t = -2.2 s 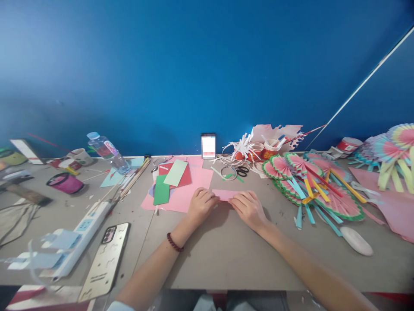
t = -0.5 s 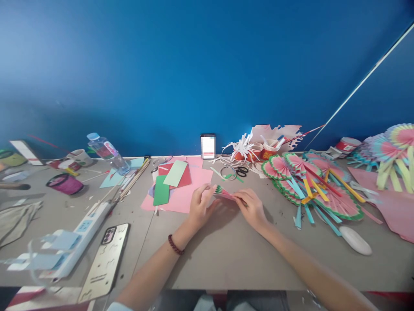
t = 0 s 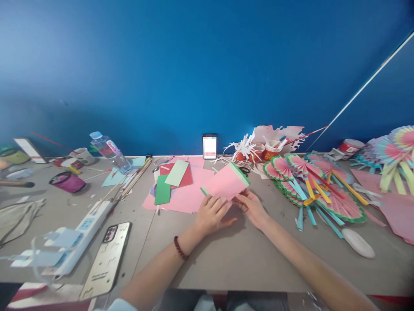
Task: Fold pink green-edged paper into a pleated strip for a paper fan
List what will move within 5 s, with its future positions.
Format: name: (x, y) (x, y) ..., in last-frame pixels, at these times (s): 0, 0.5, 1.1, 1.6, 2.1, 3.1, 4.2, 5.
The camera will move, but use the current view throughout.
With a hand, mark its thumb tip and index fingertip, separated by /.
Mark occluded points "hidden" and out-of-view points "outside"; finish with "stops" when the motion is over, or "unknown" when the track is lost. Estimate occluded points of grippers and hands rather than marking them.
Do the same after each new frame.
pink green-edged pleated paper: (225, 183) (223, 187) (220, 189) (220, 190) (220, 189) (219, 189) (224, 196) (226, 199)
left hand: (233, 214)/(231, 204) (218, 200)/(222, 198) (215, 198)/(219, 197) (212, 200)/(215, 203) (211, 194)/(215, 196) (214, 197)/(214, 199) (221, 199)/(222, 199) (224, 202)/(226, 202)
right hand: (236, 195)/(236, 191) (231, 198)/(230, 195) (240, 194)/(234, 187) (237, 197)/(235, 201) (236, 192)/(234, 194) (234, 194)/(232, 194) (232, 198)/(230, 199) (232, 201)/(228, 202)

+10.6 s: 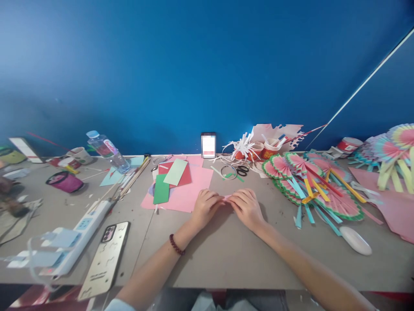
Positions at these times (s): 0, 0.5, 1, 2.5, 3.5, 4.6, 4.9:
pink green-edged pleated paper: (224, 199) (223, 199) (222, 198) (222, 200) (224, 185) (222, 189) (222, 190)
left hand: (224, 202)/(224, 199) (220, 199)/(222, 194) (220, 198)/(219, 188) (220, 200)/(222, 201) (219, 200)/(222, 198) (213, 199)/(215, 200) (212, 200)/(214, 200)
right hand: (231, 200)/(228, 201) (233, 198)/(230, 200) (234, 198)/(231, 200) (229, 203)/(225, 203) (234, 192)/(236, 192) (236, 195)/(235, 198) (236, 197)/(233, 199)

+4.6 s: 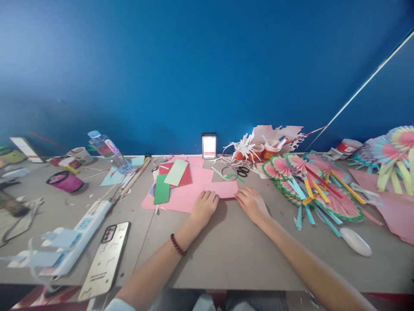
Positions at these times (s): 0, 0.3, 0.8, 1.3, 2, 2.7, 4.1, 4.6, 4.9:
left hand: (214, 199)/(216, 201) (213, 200)/(215, 201) (213, 198)/(215, 200) (217, 207)/(216, 202) (208, 197)/(212, 199) (210, 196)/(213, 197) (212, 200)/(214, 202) (224, 213)/(219, 196) (223, 213)/(221, 195)
right hand: (236, 195)/(235, 199) (237, 197)/(233, 199) (237, 195)/(234, 197) (236, 195)/(235, 197) (238, 193)/(236, 197) (237, 190)/(235, 193) (235, 191)/(235, 193) (238, 202)/(230, 196) (233, 207)/(228, 195)

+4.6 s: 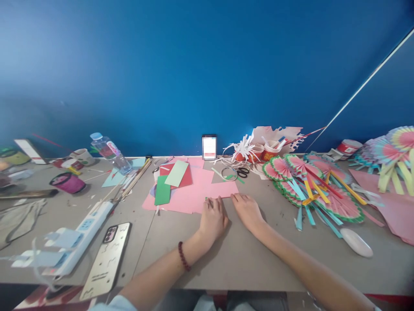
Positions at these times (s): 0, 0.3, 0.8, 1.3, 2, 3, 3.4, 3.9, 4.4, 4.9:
left hand: (224, 213)/(220, 197) (223, 214)/(221, 196) (224, 213)/(221, 197) (212, 204)/(216, 200) (209, 198)/(210, 200) (212, 195)/(214, 198) (217, 200)/(220, 201) (219, 202)/(222, 202) (223, 203)/(224, 204) (224, 204)/(224, 199)
right hand: (238, 203)/(230, 197) (233, 208)/(228, 195) (233, 210)/(225, 196) (234, 210)/(225, 197) (234, 207)/(226, 197) (235, 196)/(234, 200) (229, 200)/(228, 199) (231, 200)/(228, 203) stops

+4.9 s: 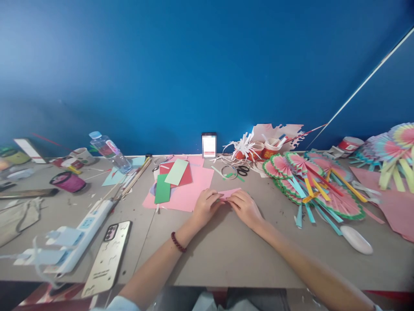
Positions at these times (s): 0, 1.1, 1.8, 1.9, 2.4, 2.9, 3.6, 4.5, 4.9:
pink green-edged pleated paper: (226, 194) (223, 192) (225, 194) (225, 194) (223, 193) (223, 194) (220, 192) (215, 186) (222, 186)
left hand: (224, 202)/(224, 197) (218, 197)/(221, 197) (220, 199)/(221, 199) (221, 200)/(223, 200) (215, 197)/(219, 196) (216, 197)/(219, 197) (212, 195)/(217, 195) (222, 197)/(219, 197) (213, 193)/(215, 193)

